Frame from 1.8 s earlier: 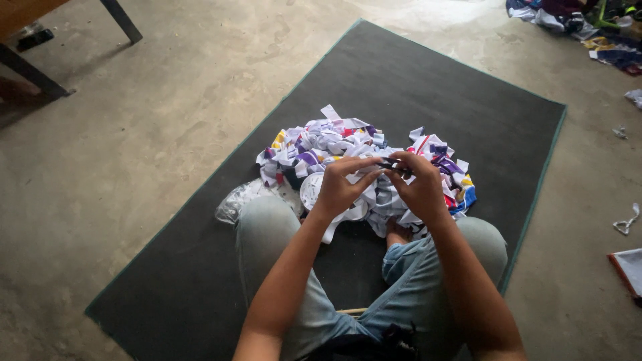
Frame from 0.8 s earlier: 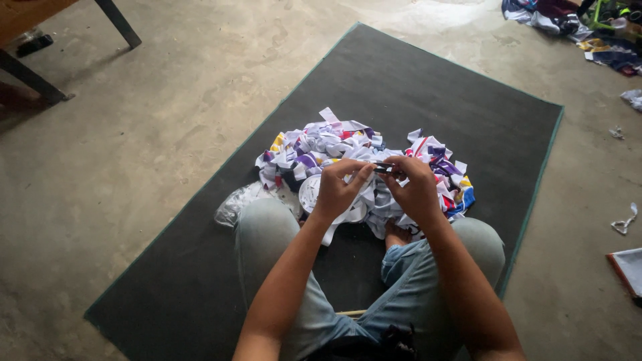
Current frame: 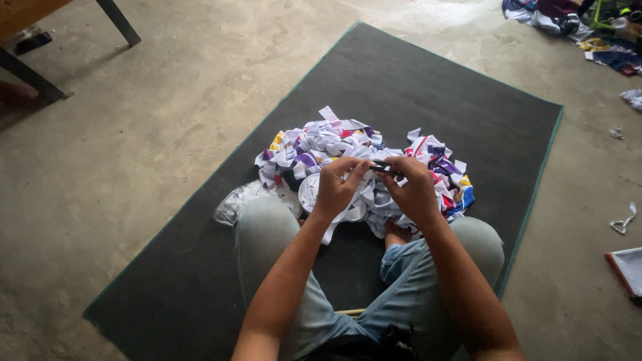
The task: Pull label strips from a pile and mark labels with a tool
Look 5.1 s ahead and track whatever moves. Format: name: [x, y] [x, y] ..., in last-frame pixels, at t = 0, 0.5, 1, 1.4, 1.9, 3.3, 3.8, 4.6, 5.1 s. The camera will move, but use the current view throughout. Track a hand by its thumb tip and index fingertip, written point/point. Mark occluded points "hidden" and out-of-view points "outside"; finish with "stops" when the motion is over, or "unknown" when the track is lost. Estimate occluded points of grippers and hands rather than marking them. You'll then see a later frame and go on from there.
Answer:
white printed label strip: [363, 185] [361, 174] [368, 183] [373, 187] [375, 189] stops
left hand: [367, 160]/[371, 164] [362, 163]/[367, 148] [374, 178]/[372, 147] [377, 184]/[377, 151] stops
right hand: [379, 175]/[381, 162] [387, 168]/[394, 160] [389, 169]/[394, 167] [389, 170]/[393, 170] stops

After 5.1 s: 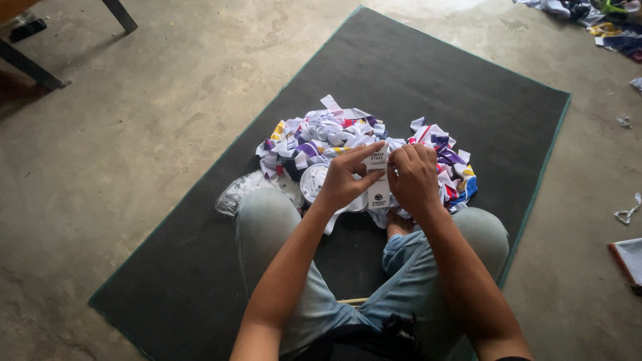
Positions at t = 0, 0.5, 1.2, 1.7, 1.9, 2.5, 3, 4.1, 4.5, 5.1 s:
black thread snips: [392, 164] [392, 165] [392, 165] [391, 166] [391, 166] [392, 166] [392, 166] [399, 156] [408, 156] [486, 155]
white printed label strip: [378, 183] [379, 184] [379, 184] [378, 185] [378, 185] [379, 185] [379, 185] [376, 181] [381, 189] [414, 178]
left hand: [382, 175]/[382, 139] [382, 174]/[382, 138] [382, 177]/[383, 140] [383, 175]/[383, 139] [384, 176]/[384, 139] [382, 175]/[382, 139] [383, 176]/[383, 138] [382, 174]/[381, 136] [390, 181]/[390, 145] [342, 212]/[340, 213]
right hand: [392, 163]/[393, 162] [392, 164]/[394, 162] [392, 166]/[393, 164] [390, 163]/[392, 163] [390, 164]/[393, 164] [390, 163]/[393, 163] [390, 164]/[393, 165] [393, 157]/[399, 158] [389, 159]/[392, 161] [456, 140]/[461, 149]

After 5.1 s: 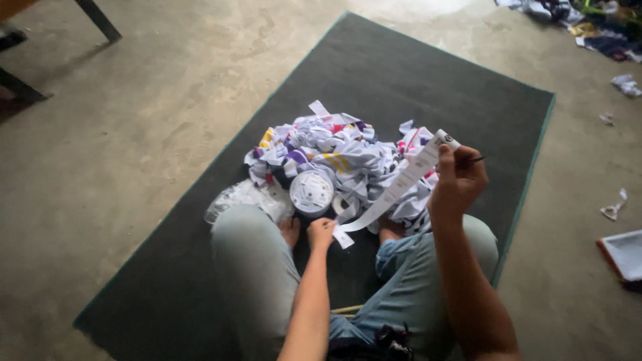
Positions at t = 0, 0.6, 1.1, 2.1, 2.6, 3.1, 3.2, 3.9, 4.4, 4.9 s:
black thread snips: [471, 160] [454, 174] [431, 155] [473, 154] [497, 153] [522, 154] [517, 150] [421, 183] [417, 156] [450, 146]
white printed label strip: [401, 185] [391, 188] [383, 190] [342, 160] [343, 132] [341, 129] [357, 137] [370, 147] [361, 181] [389, 186]
left hand: [333, 218]/[332, 218] [301, 196]/[300, 197] [328, 176]/[309, 159] [313, 127]/[314, 118] [270, 125]/[258, 115] [264, 124]/[240, 107] [284, 134]/[259, 113] [356, 155]/[349, 124] [364, 158]/[367, 144] [372, 213]/[378, 159]
right hand: [441, 147]/[446, 155] [430, 162]/[434, 170] [405, 154]/[407, 159] [370, 196]/[372, 195] [478, 160]/[475, 169] [498, 148]/[495, 167] [492, 144]/[492, 162] [407, 195]/[410, 196] [397, 154]/[387, 140] [408, 165]/[407, 132]

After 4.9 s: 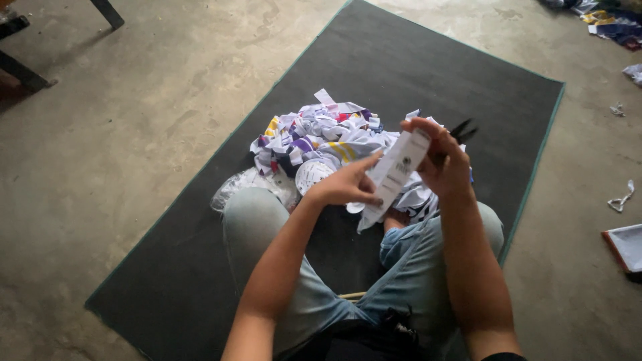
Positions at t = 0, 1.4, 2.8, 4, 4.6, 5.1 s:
black thread snips: [459, 133] [393, 157] [397, 164] [468, 157] [441, 141] [410, 146]
white printed label strip: [396, 174] [368, 185] [359, 170] [335, 147] [380, 184] [373, 185]
left hand: [379, 202]/[385, 148] [366, 141]/[355, 141] [373, 146]/[365, 141] [282, 126]/[267, 104] [372, 197]/[367, 181] [366, 140]/[374, 159]
right hand: [416, 153]/[416, 119] [381, 157]/[380, 180] [395, 142]/[377, 138] [467, 135]/[443, 136] [417, 130]/[419, 130] [379, 152]/[380, 145]

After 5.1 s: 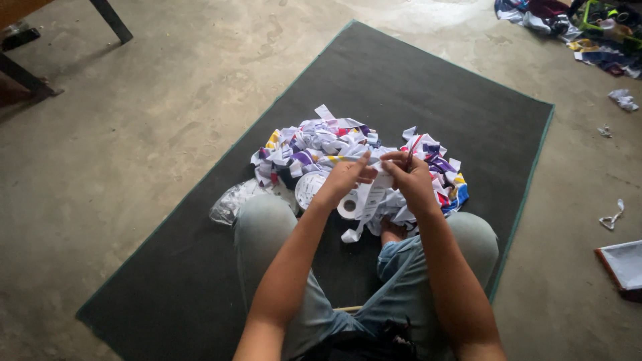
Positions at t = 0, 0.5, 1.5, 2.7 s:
black thread snips: [410, 158] [382, 177] [405, 159] [391, 181]
white printed label strip: [374, 196] [359, 191] [363, 202] [359, 180]
left hand: [368, 152]/[375, 170] [362, 154]/[362, 158] [374, 160]/[376, 151] [362, 150]/[362, 144]
right hand: [381, 164]/[381, 157] [357, 193]/[353, 187] [380, 165]/[375, 158] [368, 192]/[355, 190]

